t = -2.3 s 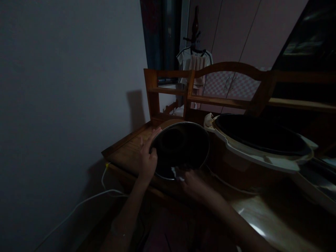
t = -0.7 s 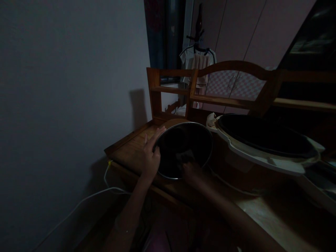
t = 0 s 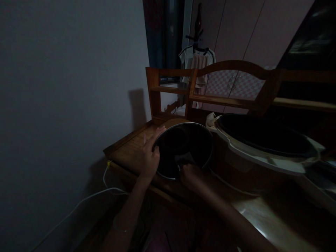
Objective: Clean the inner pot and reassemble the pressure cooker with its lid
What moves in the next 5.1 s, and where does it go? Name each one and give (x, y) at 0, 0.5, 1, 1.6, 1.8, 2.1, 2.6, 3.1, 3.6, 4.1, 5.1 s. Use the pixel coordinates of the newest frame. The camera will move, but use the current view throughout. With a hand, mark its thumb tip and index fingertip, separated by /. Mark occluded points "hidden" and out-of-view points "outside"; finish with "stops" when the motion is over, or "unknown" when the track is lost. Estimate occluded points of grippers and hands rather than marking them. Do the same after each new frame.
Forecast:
right hand: (182, 171)/(181, 174) (181, 177)/(179, 176) (184, 176)/(179, 166) (182, 174)/(181, 161) (182, 174)/(182, 161) (183, 174)/(183, 160) (181, 165)/(182, 154) (181, 165)/(181, 154) (181, 166)/(183, 165) (181, 169)/(182, 173) (179, 170)/(179, 172)

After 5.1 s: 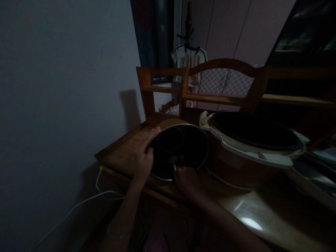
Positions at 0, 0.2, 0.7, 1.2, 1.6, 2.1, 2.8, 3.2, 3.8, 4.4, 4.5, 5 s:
black-lined inner pot: (177, 150) (177, 151) (176, 150) (167, 146) (169, 147) (165, 148) (169, 152) (172, 153) (170, 152) stops
white cleaning wipe: (176, 162) (177, 163) (170, 170) (165, 170) (155, 172) (146, 170) (175, 167) (169, 164) (162, 167) (162, 169) (163, 170) (167, 169)
left hand: (153, 146)/(160, 130) (153, 147)/(159, 130) (153, 147)/(160, 130) (143, 145)/(142, 128) (151, 135)/(152, 118) (140, 143)/(138, 131) (146, 146)/(148, 130) (148, 149)/(154, 132) (146, 147)/(151, 131) (144, 147)/(146, 131) stops
right hand: (175, 171)/(175, 172) (175, 170)/(175, 170) (166, 179)/(169, 166) (169, 174)/(163, 168) (163, 178)/(152, 168) (147, 181)/(144, 166) (173, 178)/(177, 179) (170, 172)/(169, 173) (163, 178)/(161, 179) (163, 176)/(162, 181) (164, 176)/(163, 180) (168, 177)/(171, 183)

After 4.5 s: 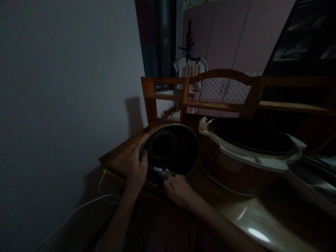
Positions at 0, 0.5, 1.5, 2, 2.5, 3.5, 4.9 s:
white cleaning wipe: (164, 174) (168, 173) (176, 165) (167, 168) (170, 171) (170, 179) (174, 177)
left hand: (147, 150)/(148, 136) (147, 149)/(149, 135) (149, 150)/(152, 136) (150, 149)/(153, 135) (144, 148)/(144, 135) (147, 150)/(149, 135) (153, 152)/(158, 136)
right hand: (165, 180)/(164, 184) (168, 181)/(172, 187) (174, 171)/(177, 174) (168, 177)/(169, 180) (171, 179)/(171, 181) (171, 193)/(165, 181) (179, 189)/(172, 174)

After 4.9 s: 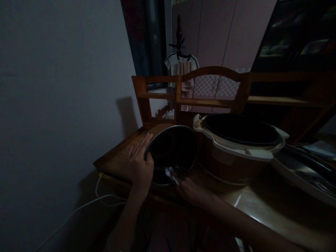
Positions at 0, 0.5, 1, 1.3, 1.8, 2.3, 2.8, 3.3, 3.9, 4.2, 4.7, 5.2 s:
black-lined inner pot: (171, 154) (172, 154) (172, 155) (172, 155) (171, 151) (170, 148) (168, 147) (165, 152) (164, 153) (164, 155) (171, 153) (174, 153)
white cleaning wipe: (172, 174) (177, 172) (179, 167) (170, 172) (168, 173) (176, 164) (177, 164) (177, 164) (178, 163) (178, 163) (176, 166) (176, 168)
left hand: (149, 152)/(153, 136) (151, 152)/(155, 136) (151, 152)/(156, 135) (151, 151)/(156, 135) (150, 149)/(153, 133) (150, 145)/(154, 130) (150, 142)/(150, 128) (144, 145)/(141, 137) (143, 146)/(139, 139) (142, 148)/(138, 142) (149, 147)/(147, 135) (152, 152)/(154, 138)
right hand: (177, 185)/(169, 172) (182, 184)/(179, 179) (181, 175)/(176, 165) (171, 181)/(172, 183) (174, 184)/(168, 176) (174, 174)/(172, 166) (177, 173)/(175, 166) (177, 172)/(170, 161) (176, 173)/(174, 164) stops

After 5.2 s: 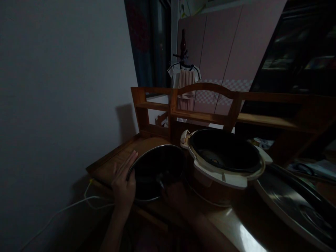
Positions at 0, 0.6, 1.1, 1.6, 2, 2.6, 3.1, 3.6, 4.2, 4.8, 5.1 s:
black-lined inner pot: (155, 170) (155, 171) (152, 170) (150, 170) (147, 169) (147, 168) (150, 169) stops
white cleaning wipe: (161, 182) (149, 188) (161, 185) (153, 189) (159, 186) (150, 190) (154, 189) (158, 186) (159, 184) (159, 181) (150, 185)
left hand: (134, 168)/(137, 154) (135, 169)/(137, 155) (134, 169)/(135, 155) (130, 168)/(130, 155) (125, 167)/(124, 158) (126, 165)/(125, 157) (129, 165)/(128, 153) (132, 166)/(132, 153) stops
right hand: (162, 189)/(160, 178) (145, 205)/(147, 188) (163, 197)/(161, 180) (153, 203)/(152, 188) (160, 199)/(158, 185) (146, 203)/(151, 185) (153, 204)/(155, 194) (161, 203)/(161, 201) (159, 198)/(160, 197) (157, 194)/(155, 180) (150, 199)/(146, 186)

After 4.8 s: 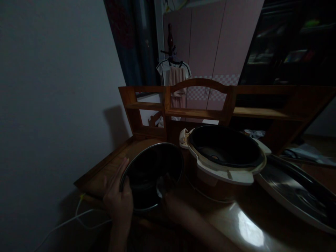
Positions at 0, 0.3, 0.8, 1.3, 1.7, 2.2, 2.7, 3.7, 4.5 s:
white cleaning wipe: (161, 186) (151, 192) (154, 191) (163, 183) (152, 191) (145, 200) (146, 201) (159, 187) (154, 190)
left hand: (128, 175)/(128, 160) (130, 175)/(129, 160) (126, 175)/(125, 161) (130, 174)/(130, 160) (133, 173)/(135, 158) stops
right hand: (160, 200)/(156, 185) (153, 208)/(147, 193) (153, 208)/(153, 189) (162, 192)/(159, 180) (154, 206)/(148, 196) (150, 209)/(142, 198) (149, 210)/(142, 198) (161, 195)/(158, 185) (156, 201)/(151, 197)

